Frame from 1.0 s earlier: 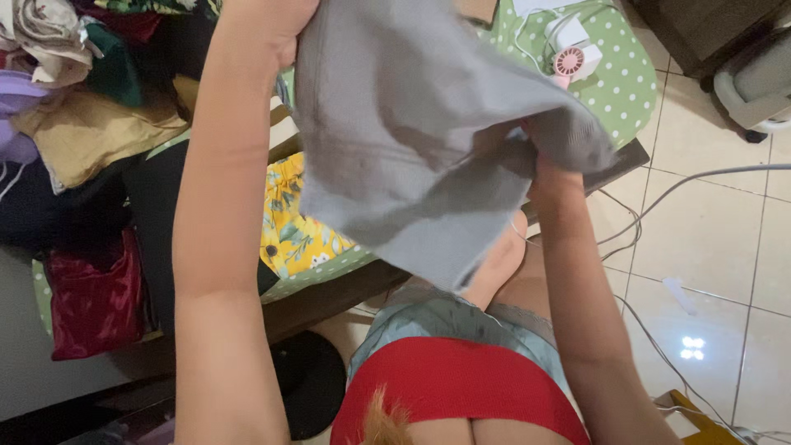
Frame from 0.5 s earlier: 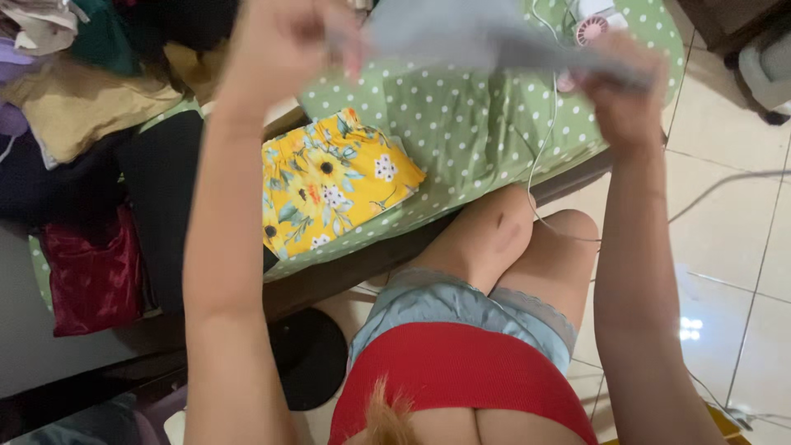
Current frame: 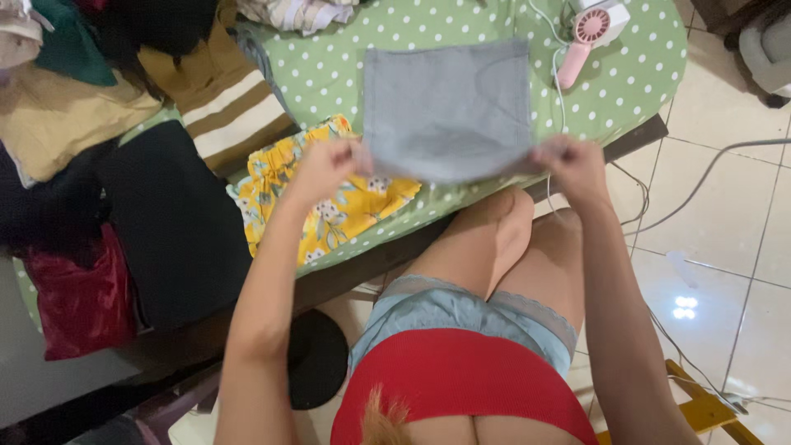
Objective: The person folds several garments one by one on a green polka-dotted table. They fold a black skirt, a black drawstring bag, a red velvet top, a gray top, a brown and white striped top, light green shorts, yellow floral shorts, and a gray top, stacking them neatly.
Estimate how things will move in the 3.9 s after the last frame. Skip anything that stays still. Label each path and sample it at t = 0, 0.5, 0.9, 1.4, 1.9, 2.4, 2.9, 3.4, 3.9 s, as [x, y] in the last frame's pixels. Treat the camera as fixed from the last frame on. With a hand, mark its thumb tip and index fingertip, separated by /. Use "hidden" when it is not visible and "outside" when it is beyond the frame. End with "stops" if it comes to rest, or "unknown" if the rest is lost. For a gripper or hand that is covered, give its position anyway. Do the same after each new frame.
gray top: [447, 114] [435, 89] [436, 93] [442, 95] [438, 94] [440, 94] [435, 99] [429, 91] [414, 80]
left hand: [362, 163]/[366, 157] [363, 86]/[353, 82] [359, 86]/[352, 84] [429, 89]/[418, 59] [404, 72]/[410, 53] [422, 71]/[411, 61] [383, 75]/[346, 62] [360, 53]/[339, 43] [334, 60]/[318, 51]
right hand: [537, 157]/[542, 156] [515, 50]/[525, 45] [516, 56]/[525, 51] [426, 89]/[431, 57] [456, 85]/[469, 48] [457, 85]/[468, 49] [473, 92]/[485, 46] [484, 91]/[489, 89] [472, 40]/[473, 26]

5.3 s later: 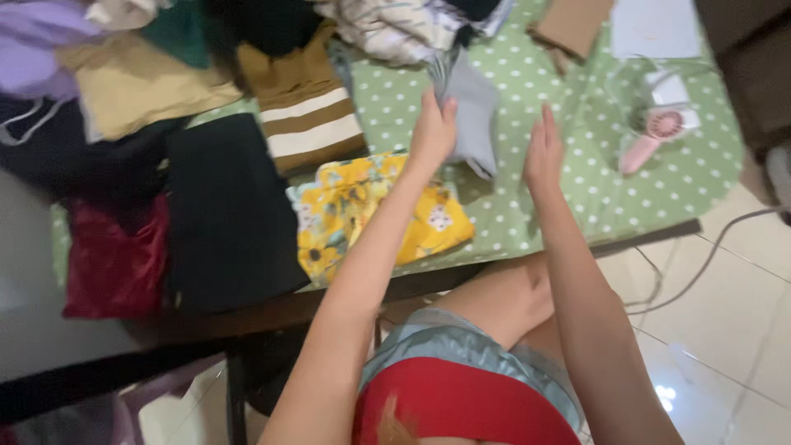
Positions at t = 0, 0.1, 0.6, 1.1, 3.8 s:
gray top: [470, 114] [427, 91] [316, 110] stops
white garment with thin dark stripes: [389, 27] [389, 27] [389, 27] [389, 27] [581, 104]
left hand: [451, 101]/[430, 88] [412, 76]/[390, 61] [292, 124]/[263, 114] [361, 108]/[336, 79] outside
right hand: [535, 122]/[540, 104] [521, 157]/[531, 136] [513, 161]/[523, 138] [514, 159]/[522, 135] outside

